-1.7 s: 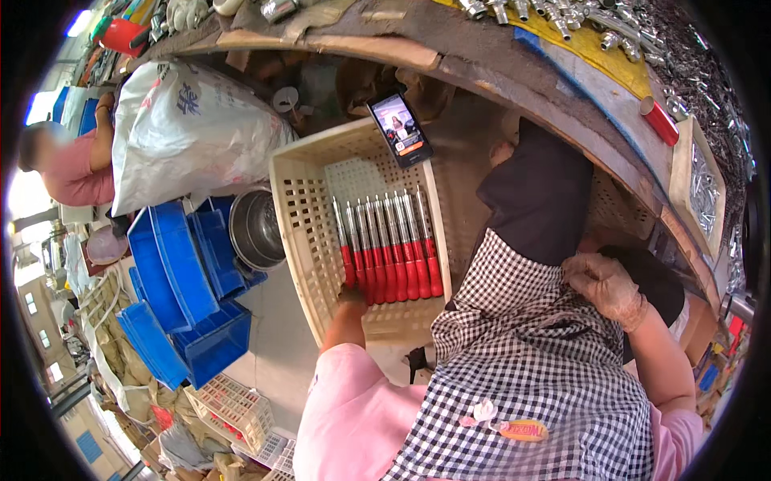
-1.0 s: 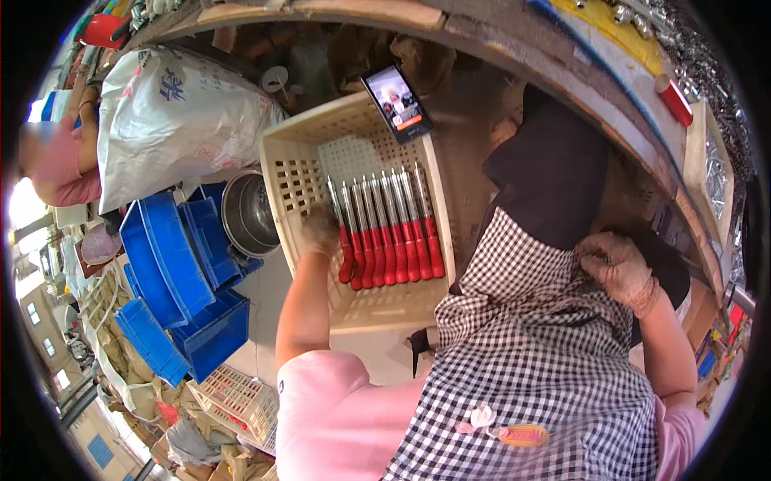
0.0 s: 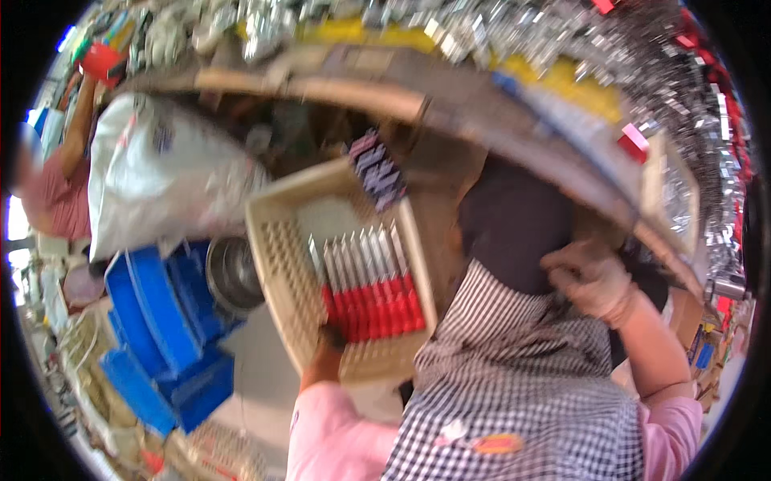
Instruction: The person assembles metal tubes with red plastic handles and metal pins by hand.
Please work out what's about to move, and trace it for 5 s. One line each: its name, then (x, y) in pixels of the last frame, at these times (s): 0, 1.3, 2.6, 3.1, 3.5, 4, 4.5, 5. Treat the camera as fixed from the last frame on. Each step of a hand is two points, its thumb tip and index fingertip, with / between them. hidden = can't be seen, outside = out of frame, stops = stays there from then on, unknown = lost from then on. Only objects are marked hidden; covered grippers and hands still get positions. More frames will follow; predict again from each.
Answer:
steel tube with narrow nozzle: hidden (564, 21) (296, 271) (325, 279) (478, 251) (494, 254) (494, 260) (493, 261)
left hand: (349, 312)/(343, 307) (558, 252)/(550, 218) (310, 299)/(303, 293) (333, 305)/(332, 298) (386, 317)/(380, 312) (334, 331)/(336, 336) (335, 335)/(334, 342) (360, 332)/(352, 331)
right hand: (556, 278)/(551, 269) (575, 54)/(566, 48) (506, 284)/(491, 260) (458, 307)/(447, 275) (462, 267)/(449, 276) (484, 256)/(472, 273) (483, 271)/(472, 278) (477, 273)/(470, 278)

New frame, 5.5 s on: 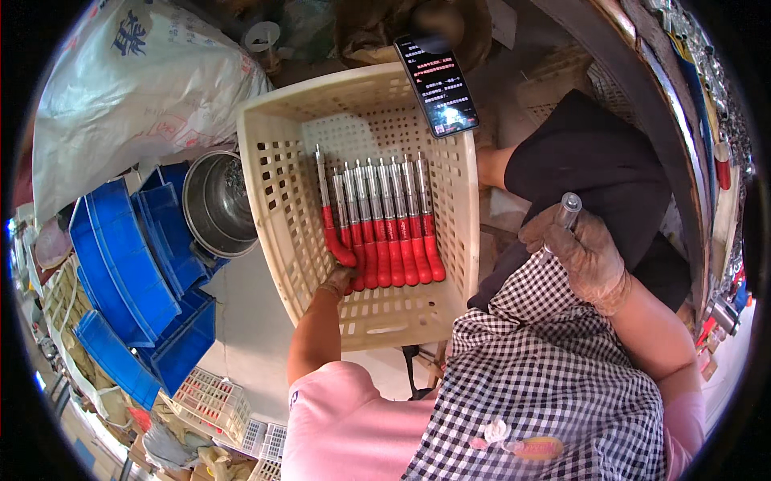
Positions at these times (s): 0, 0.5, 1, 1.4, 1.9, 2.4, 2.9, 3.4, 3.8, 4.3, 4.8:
assembled steel tool with red handle: (326, 210) (330, 215) (338, 239) (344, 232) (348, 227) (424, 277) hidden hidden hidden hidden hidden
steel tube with narrow nozzle: (563, 222) (559, 222) (552, 225) (559, 227) (562, 225) (603, 233) (679, 295) (712, 282) (715, 281) (724, 280) (714, 313)
hollow steel tube: hidden hidden hidden hidden hidden hidden hidden hidden outside hidden (719, 305)
left hand: (352, 257)/(343, 262) (341, 254)/(335, 264) (338, 280)/(333, 283) (332, 285)/(329, 282) (338, 275)/(337, 271) (331, 286)/(330, 282) (655, 271)/(666, 233) unknown
right hand: (549, 224)/(535, 237) (547, 229)/(532, 236) (539, 235)/(529, 236) (546, 235)/(536, 235) (545, 236)/(536, 234) (598, 247)/(565, 245) (673, 319)/(679, 277) (710, 297)/(705, 273) (712, 288)/(718, 267) (718, 286)/(729, 275) (706, 329)/(729, 278)

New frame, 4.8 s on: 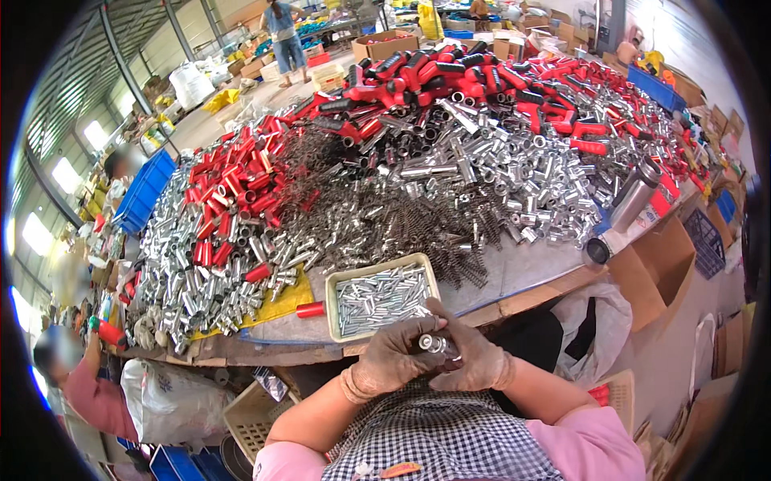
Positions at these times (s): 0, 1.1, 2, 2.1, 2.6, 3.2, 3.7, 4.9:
steel tube with narrow nozzle: (443, 349) (508, 287) (472, 315) (467, 315) (454, 337) (503, 287) (518, 282) (423, 384)
hollow steel tube: (428, 343) (478, 269) (435, 304) (429, 305) (416, 339) (477, 273) (497, 266) (401, 384)
small steel piston rod: hidden hidden hidden (279, 239) (390, 340) hidden hidden hidden
slotted steel outer barrel: (429, 171) (429, 171) (429, 171) (429, 171) (429, 171) (429, 171) (440, 167) (384, 384)
left hand: (441, 353)/(447, 326) (367, 257)/(342, 243) (265, 222)/(267, 216) (277, 231)/(286, 232) (407, 351)/(412, 326) (458, 226)/(461, 195) (441, 176)/(441, 160) (393, 363)/(398, 374)
right hand: (434, 374)/(431, 305) (508, 293)/(500, 271) (464, 327)/(454, 302) (459, 325)/(451, 302) (446, 349)/(437, 310) (491, 297)/(487, 278) (508, 286)/(508, 273) (409, 402)/(406, 358)

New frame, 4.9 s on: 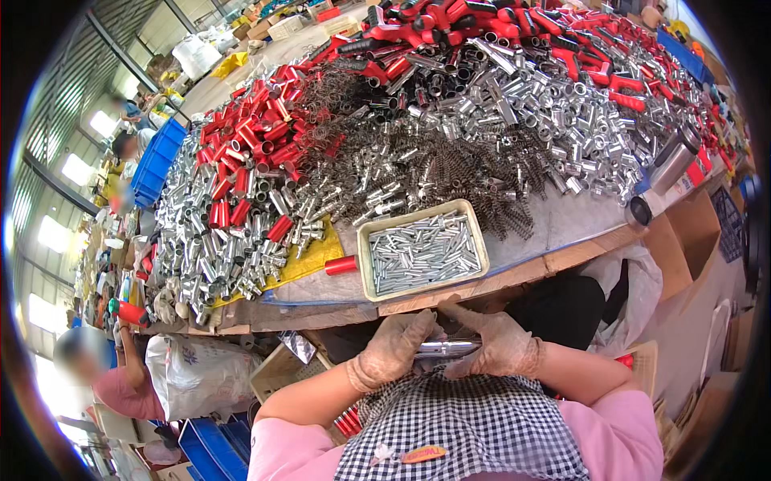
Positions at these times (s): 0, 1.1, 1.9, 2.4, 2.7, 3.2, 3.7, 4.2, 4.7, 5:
steel tube with narrow nozzle: (467, 349) (483, 328) (482, 338) (479, 346) (476, 341) (481, 331) (468, 334) (463, 344) (441, 378) (438, 374)
hollow steel tube: (443, 349) (455, 326) hidden hidden hidden hidden hidden hidden hidden hidden
slotted steel outer barrel: (424, 349) (444, 324) (462, 337) (455, 349) (444, 346) (440, 312) (431, 307) (448, 315) (444, 340) (440, 350)
red metal sleeve: (342, 266) (342, 266) (342, 266) (342, 266) (342, 266) (343, 265) (356, 264) (423, 273) (443, 288) (447, 294)
left hand: (437, 326)/(439, 337) (451, 331)/(441, 324) (457, 347)/(452, 336) (461, 362)/(446, 348) (437, 362)/(437, 332) (348, 273)/(336, 238) (346, 266)/(346, 233) (427, 299)/(434, 250) (428, 308)/(462, 295) (461, 323)/(466, 312)
right hand: (452, 370)/(448, 318) (466, 344)/(465, 328) (465, 353)/(468, 334) (465, 367)/(458, 338) (474, 358)/(459, 314) (486, 348)/(464, 318) (472, 347)/(450, 332) (467, 330)/(430, 327) (526, 258)/(525, 251) (523, 209)/(533, 199)

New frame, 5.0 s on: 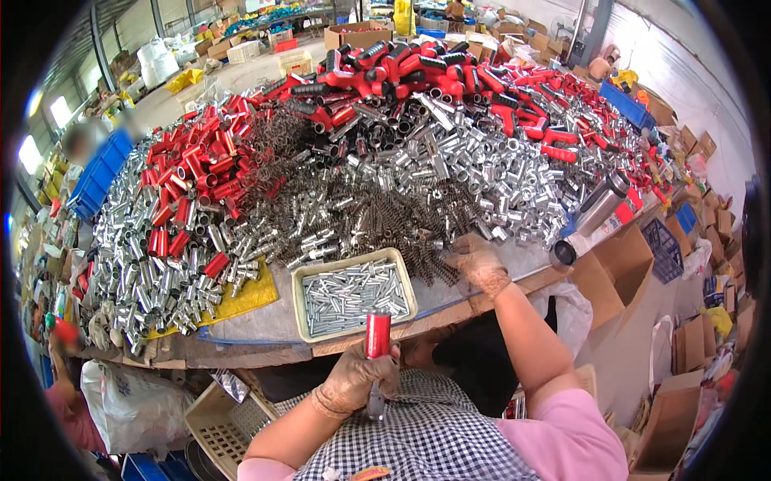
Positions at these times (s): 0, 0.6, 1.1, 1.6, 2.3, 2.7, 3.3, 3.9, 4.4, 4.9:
steel tube with narrow nozzle: (376, 409) hidden hidden hidden hidden hidden (263, 360) (271, 345) (279, 332) (283, 349)
red metal sleeve: (378, 335) (383, 340) (339, 308) (352, 311) (369, 315) (386, 364) (369, 361) (390, 384) (380, 349) (388, 363)
dark coil spring: (452, 256) (414, 333) hidden hidden (395, 291) hidden hidden hidden hidden hidden
red and black pistol-grip handle: (559, 154) (559, 154) (559, 154) (544, 154) (476, 225) (450, 353) (423, 375) (447, 377) (435, 361) (464, 333)
left hand: (394, 362)/(397, 352) (392, 356)/(384, 336) (358, 317)/(352, 321) (351, 326)/(341, 323) (384, 330)/(375, 322) (379, 383)/(373, 364) (342, 365)/(337, 351) (375, 402)/(373, 388) (359, 363)/(353, 346) (378, 390)/(370, 380)
right hand: (449, 257)/(458, 247) (412, 337)/(385, 315) (535, 151)/(539, 127) (551, 163)/(556, 156) (479, 229)/(447, 208) (449, 352)/(427, 340) (407, 377)/(394, 372) (437, 378)/(415, 362) (420, 372)/(403, 344) (439, 366)/(422, 348)

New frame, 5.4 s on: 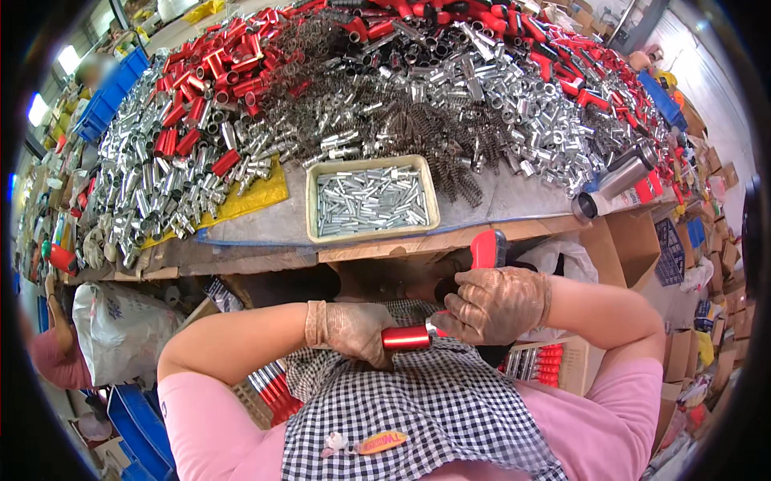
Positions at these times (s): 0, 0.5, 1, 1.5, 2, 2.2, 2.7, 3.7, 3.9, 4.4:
steel tube with narrow nozzle: (293, 265) (295, 283) (297, 269) (300, 257) (249, 226) (229, 177) (198, 263) (314, 291) (330, 288) hidden
slotted steel outer barrel: hidden hidden hidden hidden hidden (266, 203) (218, 284) hidden hidden hidden
red metal sleeve: (406, 338) (406, 294) (401, 306) (403, 290) (353, 262) (323, 244) (260, 332) hidden hidden hidden
red and black pistol-grip handle: (482, 279) (461, 295) (459, 293) (451, 312) (414, 293) (373, 280) (277, 343) hidden hidden hidden
left hand: (388, 363)/(386, 350) (380, 303)/(377, 289) (382, 319)/(381, 309) (367, 278)/(361, 265) (322, 246)/(315, 232) (252, 207)/(228, 184) (215, 295)/(226, 301) (332, 306)/(336, 259) (346, 297)/(352, 266) (352, 274)/(364, 250)
right hand: (462, 321)/(448, 308) (452, 303)/(439, 290) (442, 300)/(427, 293) (433, 305)/(418, 288) (406, 298)/(386, 295) (361, 298)/(343, 267) (302, 338)/(279, 300) (319, 276)/(295, 278) (344, 285)/(328, 275) (359, 257)/(324, 244)

